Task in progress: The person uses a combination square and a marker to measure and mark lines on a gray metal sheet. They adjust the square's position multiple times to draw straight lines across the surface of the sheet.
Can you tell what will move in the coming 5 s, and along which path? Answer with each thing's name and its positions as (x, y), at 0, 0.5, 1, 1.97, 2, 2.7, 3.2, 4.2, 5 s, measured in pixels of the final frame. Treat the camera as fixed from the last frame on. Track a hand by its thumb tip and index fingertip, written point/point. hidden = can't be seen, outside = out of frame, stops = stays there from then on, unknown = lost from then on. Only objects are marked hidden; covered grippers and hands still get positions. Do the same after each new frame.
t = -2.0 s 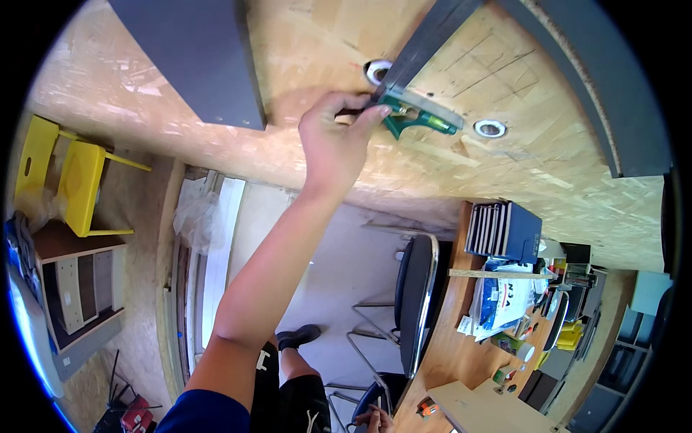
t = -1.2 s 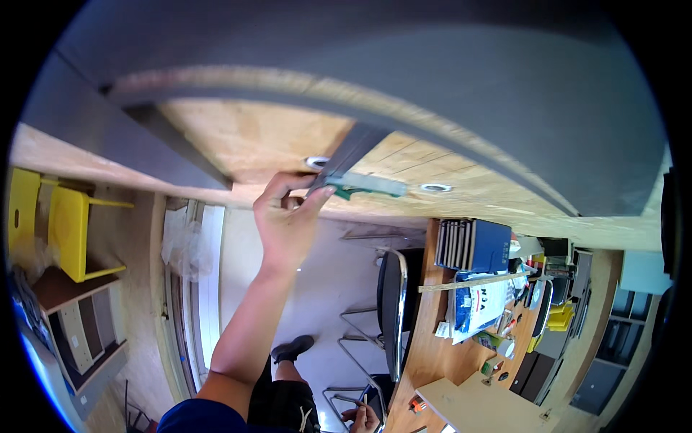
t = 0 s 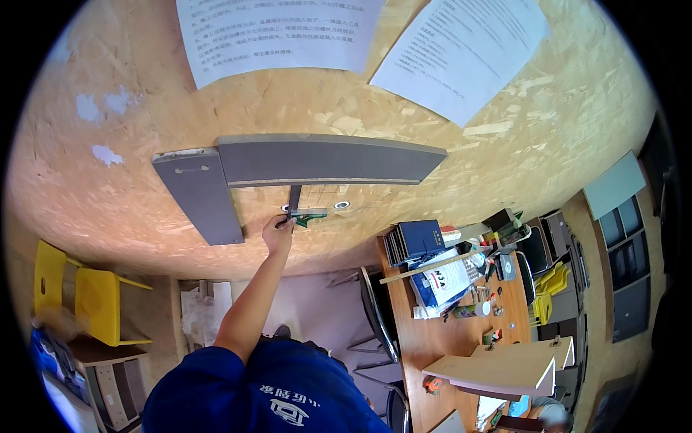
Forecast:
combination square with green head: (297, 211) (293, 207) (291, 207) (251, 328) (247, 331) (265, 303) (212, 284) (228, 214) (234, 213)
left hand: (294, 220)/(287, 218) (293, 217)/(287, 215) (291, 217)/(285, 214) (242, 337)/(238, 330) (239, 341)/(235, 334) (255, 311)/(254, 302) (198, 289)/(198, 284) (216, 218)/(210, 210) (223, 218)/(215, 210)
right hand: (361, 396)/(357, 395) (368, 400)/(363, 398) (359, 411)/(356, 409) (350, 414)/(346, 412) (350, 415)/(346, 413) (376, 430)/(373, 428) (372, 423)/(368, 422) (361, 409)/(357, 407) (371, 408)/(367, 406)

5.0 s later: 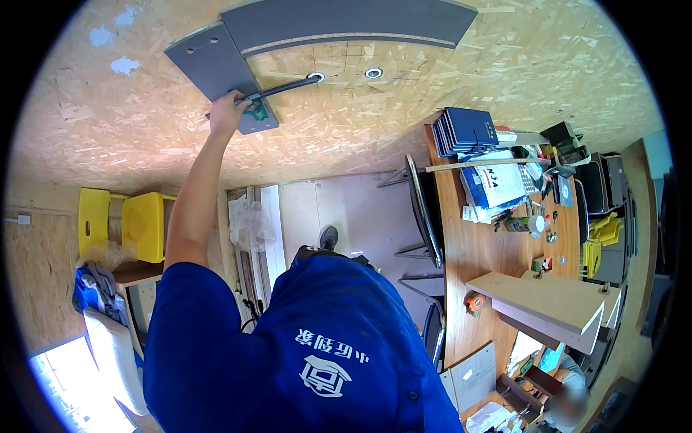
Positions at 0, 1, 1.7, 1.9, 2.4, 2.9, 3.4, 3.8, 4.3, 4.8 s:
combination square with green head: (261, 96) (266, 135) (313, 205) (323, 212) (372, 311) (463, 368) (453, 375) (303, 341) (279, 255) (345, 89)
thin white marker pen: hidden hidden hidden (364, 359) (330, 401) (344, 411) (404, 416) (451, 414) (451, 371) (421, 371)
left hand: (249, 102)/(241, 96) (253, 141)/(250, 133) (318, 202)/(312, 197) (333, 210)/(320, 210) (377, 311)/(367, 303) (469, 366)/(465, 360) (458, 375)/(451, 367) (300, 334)/(299, 331) (280, 263)/(273, 252) (346, 94)/(346, 91)
right hand: (407, 322)/(403, 319) (403, 312)/(398, 310) (350, 359)/(346, 355) (367, 357)/(363, 353) (339, 405)/(334, 399) (347, 412)/(346, 408) outside/(417, 427) (453, 415)/(449, 411) (452, 369)/(447, 363) (422, 362)/(414, 364)

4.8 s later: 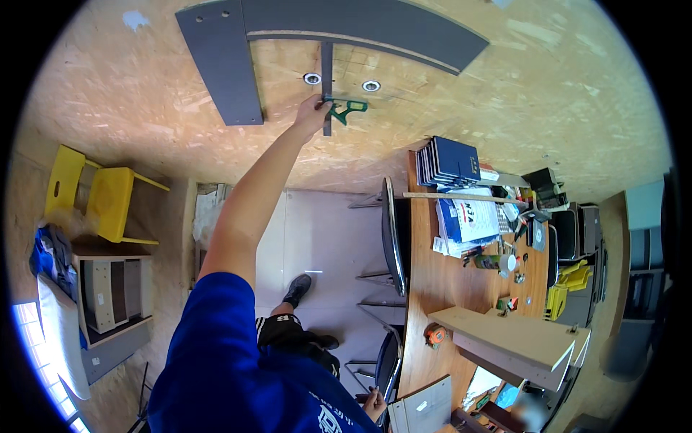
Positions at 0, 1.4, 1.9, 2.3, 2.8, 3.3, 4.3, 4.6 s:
combination square with green head: (331, 99) (316, 88) stops
thin white marker pen: (375, 397) (376, 395) (380, 273) (334, 182) (337, 318) (344, 314) stops
left hand: (331, 104)/(331, 101) (316, 97)/(305, 101) (316, 91)/(306, 93) stops
right hand: (376, 389)/(367, 390) (374, 386)/(367, 386) (367, 287)/(369, 279) (324, 191)/(321, 185) (329, 318)/(326, 314) (337, 314)/(334, 312) stops

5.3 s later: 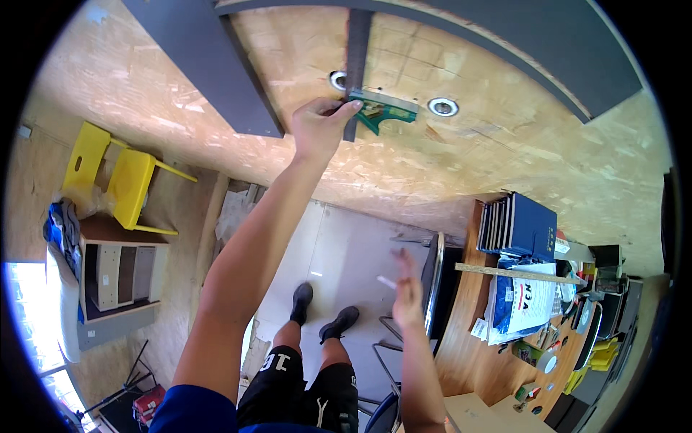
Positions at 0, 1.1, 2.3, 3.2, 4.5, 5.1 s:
combination square with green head: (360, 92) (380, 100) (385, 103) (381, 102) (377, 101) (374, 100)
thin white marker pen: (390, 284) (434, 150) (409, 174) (409, 171) (414, 171) (408, 168)
left hand: (357, 105)/(346, 110) (372, 111)/(362, 114) (367, 122)/(384, 136) (365, 123)/(380, 138) (364, 121)/(379, 136) (362, 120)/(374, 136)
right hand: (405, 275)/(406, 252) (410, 127)/(419, 132) (398, 143)/(407, 161) (393, 142)/(404, 159) (392, 143)/(405, 157) (388, 139)/(398, 158)

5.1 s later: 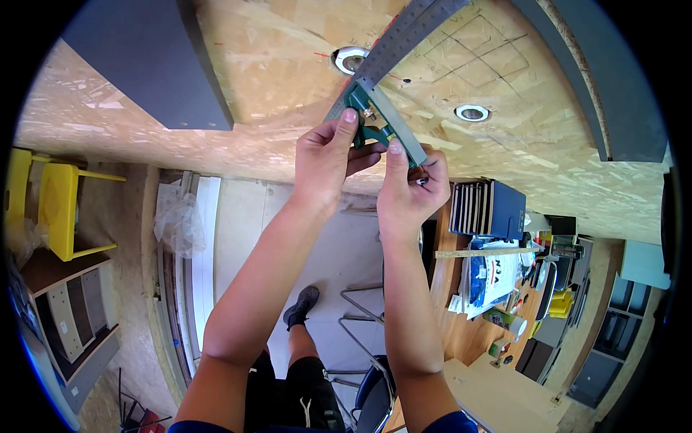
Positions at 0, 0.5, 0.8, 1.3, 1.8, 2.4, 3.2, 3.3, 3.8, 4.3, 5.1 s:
combination square with green head: (370, 84) (370, 84) (371, 84) (373, 84) (372, 83) (373, 82) (385, 85) stops
thin white marker pen: (418, 181) (419, 182) (421, 181) (421, 181) (422, 182) (423, 183) (408, 187) stops

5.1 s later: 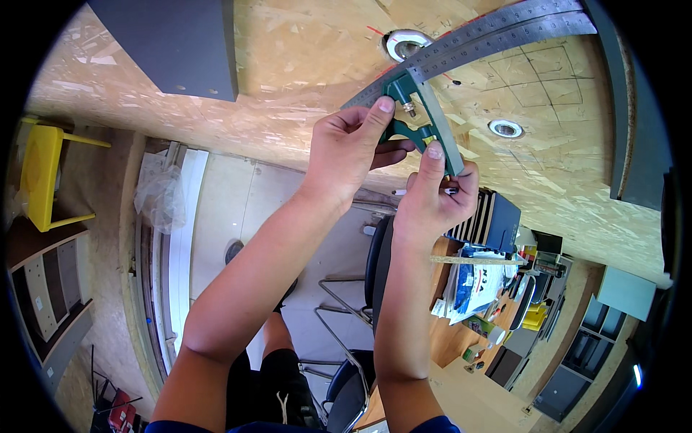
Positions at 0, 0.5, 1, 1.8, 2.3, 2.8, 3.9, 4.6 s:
combination square with green head: (417, 76) (419, 75) (418, 75) (419, 77) (420, 77) (419, 78) (437, 82) (450, 81)
thin white marker pen: (424, 192) (425, 192) (424, 193) (426, 193) (427, 194) (425, 193) (428, 187) (411, 180)
left hand: (385, 98)/(397, 119) (386, 98)/(398, 121) (386, 97)/(398, 120) (385, 100)/(399, 120) (386, 99)/(399, 121) (384, 99)/(395, 122) (391, 100)/(399, 130) (402, 106)/(405, 131)
right hand: (430, 146)/(436, 172) (433, 146)/(438, 172) (429, 147)/(435, 173) (427, 148)/(434, 172) (429, 149)/(434, 172) (426, 149)/(433, 176) (445, 154)/(450, 183) (457, 157)/(462, 186)

